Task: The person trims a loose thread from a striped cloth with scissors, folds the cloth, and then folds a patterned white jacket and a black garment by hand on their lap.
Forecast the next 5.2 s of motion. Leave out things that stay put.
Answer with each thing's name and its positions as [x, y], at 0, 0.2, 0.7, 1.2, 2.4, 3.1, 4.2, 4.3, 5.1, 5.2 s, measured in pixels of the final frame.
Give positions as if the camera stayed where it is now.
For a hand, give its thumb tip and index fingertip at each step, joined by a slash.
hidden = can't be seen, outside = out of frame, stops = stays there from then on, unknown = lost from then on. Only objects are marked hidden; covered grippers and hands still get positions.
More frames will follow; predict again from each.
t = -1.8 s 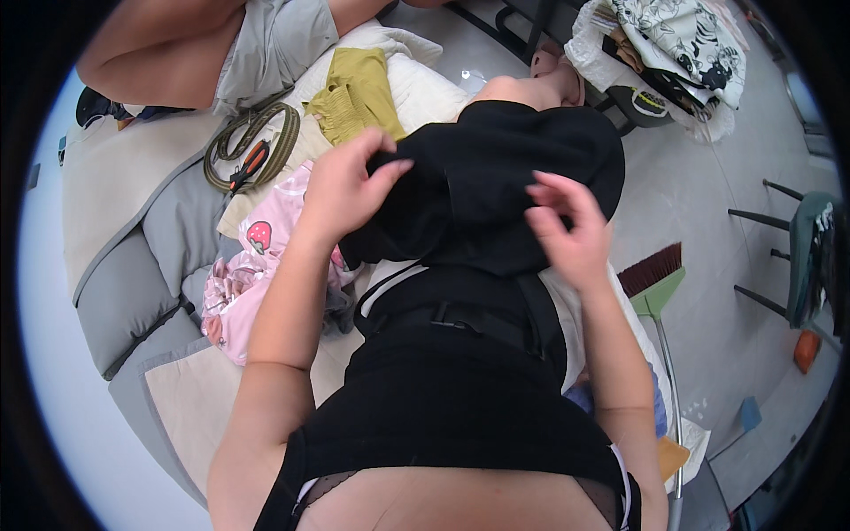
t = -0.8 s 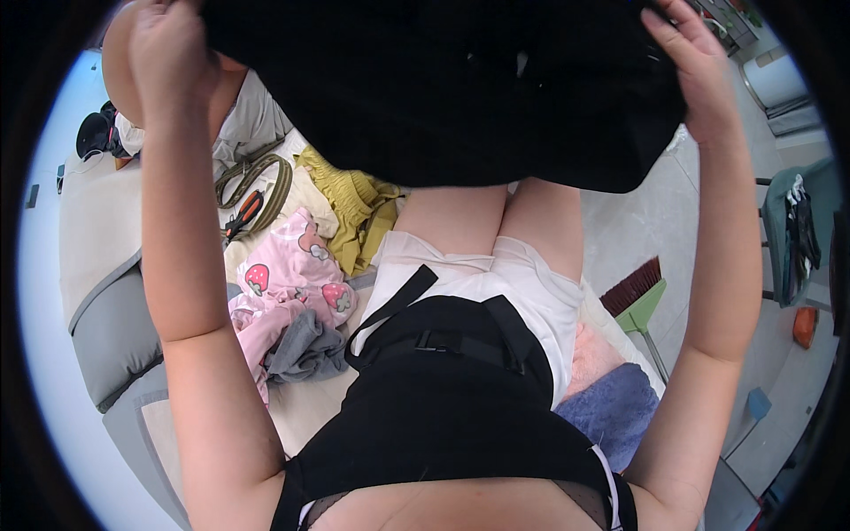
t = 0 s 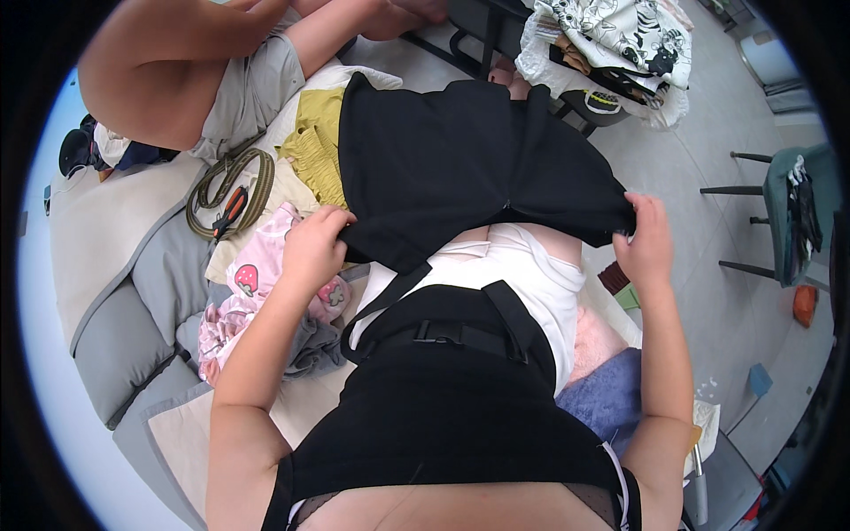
black skirt: [465, 166] [460, 162] [460, 163] [469, 158] [463, 175] [466, 188] stops
left hand: [335, 234]/[353, 215] [321, 202]/[327, 188] [324, 187]/[337, 173] [373, 215]/[366, 198] [458, 273]/[454, 265] [500, 179]/[511, 165] [516, 171]/[539, 157] [516, 171]/[539, 157] unknown
right hand: [629, 228]/[627, 195] [636, 195]/[639, 187] [564, 221]/[567, 184] [596, 196]/[598, 178] [519, 263]/[525, 222] [539, 176]/[533, 161] [528, 207]/[532, 208] [528, 210]/[533, 211] [536, 261]/[543, 260] [535, 266]/[541, 264]

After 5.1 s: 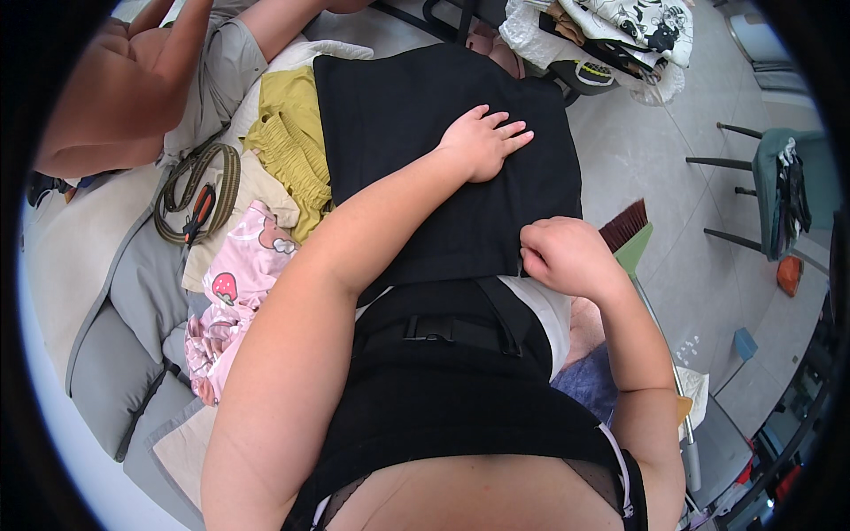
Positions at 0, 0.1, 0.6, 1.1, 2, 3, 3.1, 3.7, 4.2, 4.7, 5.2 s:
black skirt: [449, 166] [449, 166] [451, 167] [453, 169] [455, 162] [459, 161] [487, 150] [499, 46] [543, 14] [460, 187] [456, 184]
right hand: [531, 250]/[538, 247] [530, 255]/[536, 252] [525, 275]/[536, 273] [521, 281]/[535, 278] [543, 246]/[552, 243] [618, 231]/[610, 204] [662, 187]/[653, 156] [712, 93]/[701, 70] unknown

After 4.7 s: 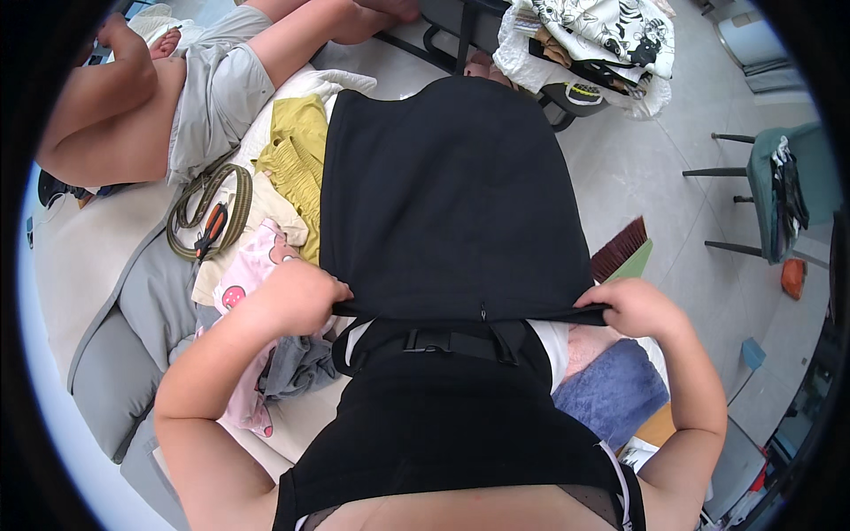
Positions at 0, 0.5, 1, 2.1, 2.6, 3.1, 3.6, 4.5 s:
black skirt: [454, 206] [452, 204] [452, 193] [505, 141] [479, 155] [479, 161] [478, 160] [514, 165]
left hand: [319, 306]/[339, 293] [355, 323]/[389, 284] [366, 305]/[393, 273] [474, 183]/[462, 165] [506, 226]/[503, 162] [494, 249]/[488, 189] [508, 260]/[493, 204] [481, 160]/[507, 146]
right hand: [616, 308]/[586, 298] [578, 332]/[566, 298] [533, 321]/[521, 270] [567, 158]/[548, 157] [562, 146]/[535, 137] [563, 155]/[525, 138] [558, 159]/[530, 141] [588, 118]/[557, 95]

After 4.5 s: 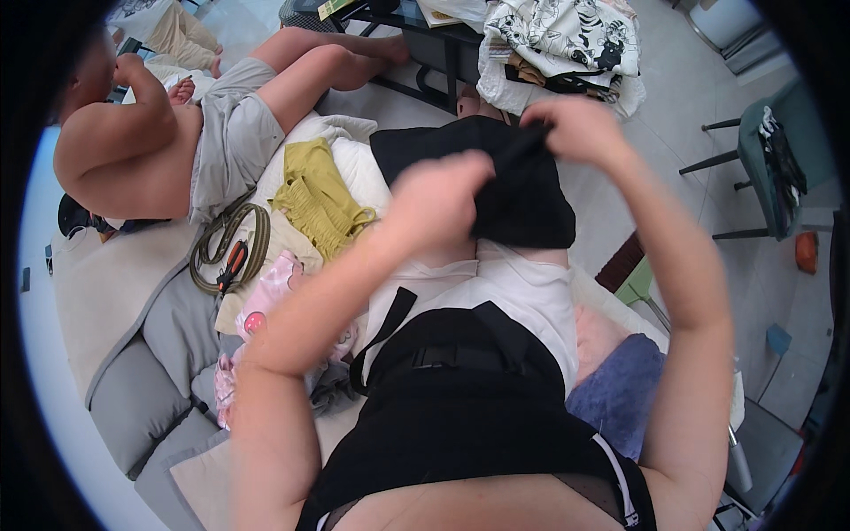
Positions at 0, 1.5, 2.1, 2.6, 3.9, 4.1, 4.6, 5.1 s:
black skirt: [498, 179] [313, 98] [461, 217] [472, 223] [466, 234] [470, 233] [463, 233] [482, 223]
left hand: [465, 177]/[486, 161] [199, 131]/[191, 87] [560, 308]/[574, 288] [377, 277]/[401, 231] [469, 184]/[470, 157] [421, 176]/[412, 152] [382, 240]/[369, 220] [403, 227]/[382, 205]
right hand: [560, 127]/[530, 111] outside [598, 210]/[594, 194] [572, 242]/[572, 216] [510, 215]/[504, 190] [541, 209]/[544, 183] [573, 211]/[570, 211] [591, 198]/[604, 191]

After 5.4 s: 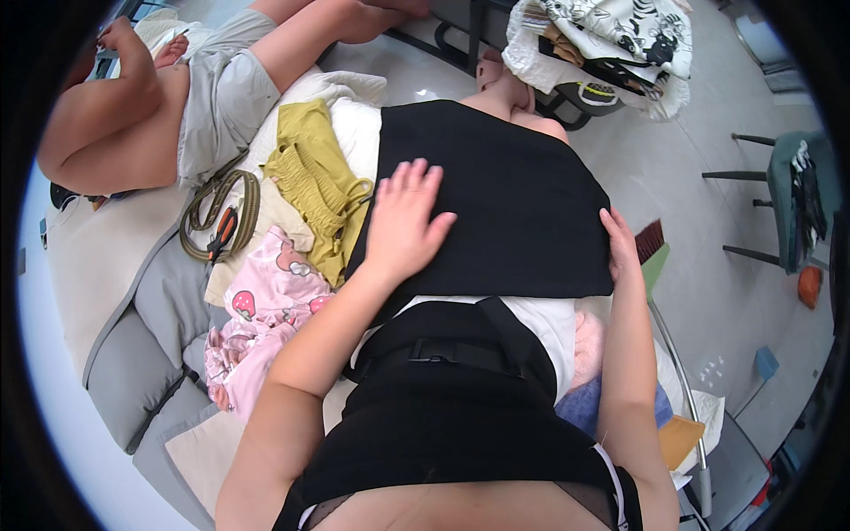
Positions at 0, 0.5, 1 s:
left hand: [449, 214]/[436, 166] [548, 271]/[564, 231] [548, 282]/[565, 241]
right hand: [602, 205]/[604, 203] [611, 212]/[607, 198] [624, 211]/[617, 195]

